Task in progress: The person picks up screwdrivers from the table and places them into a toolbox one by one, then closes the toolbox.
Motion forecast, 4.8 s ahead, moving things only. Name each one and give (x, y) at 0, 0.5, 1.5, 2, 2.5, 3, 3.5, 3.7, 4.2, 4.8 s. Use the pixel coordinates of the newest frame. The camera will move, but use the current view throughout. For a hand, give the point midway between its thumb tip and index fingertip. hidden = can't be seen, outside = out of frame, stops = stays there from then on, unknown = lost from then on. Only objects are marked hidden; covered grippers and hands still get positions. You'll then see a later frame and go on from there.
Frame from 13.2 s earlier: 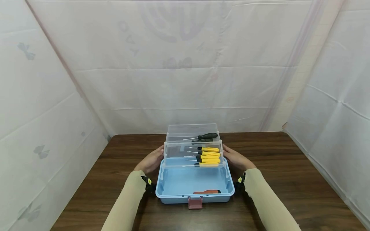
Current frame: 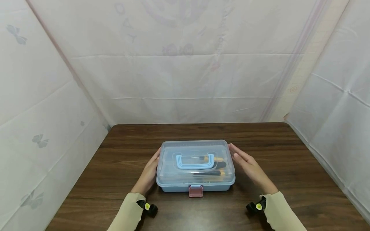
right hand: (228, 150) (230, 149) (209, 179) (202, 191) (202, 194) (202, 194) (201, 194) (201, 194) (200, 197) (199, 197)

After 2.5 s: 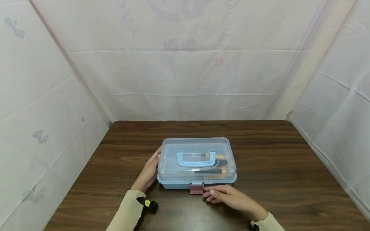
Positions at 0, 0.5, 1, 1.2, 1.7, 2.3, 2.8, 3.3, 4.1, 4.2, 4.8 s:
right hand: (203, 192) (203, 192) (202, 192) (202, 192) (201, 195) (200, 195) (200, 195) (199, 195) (197, 192) (197, 191) (196, 188)

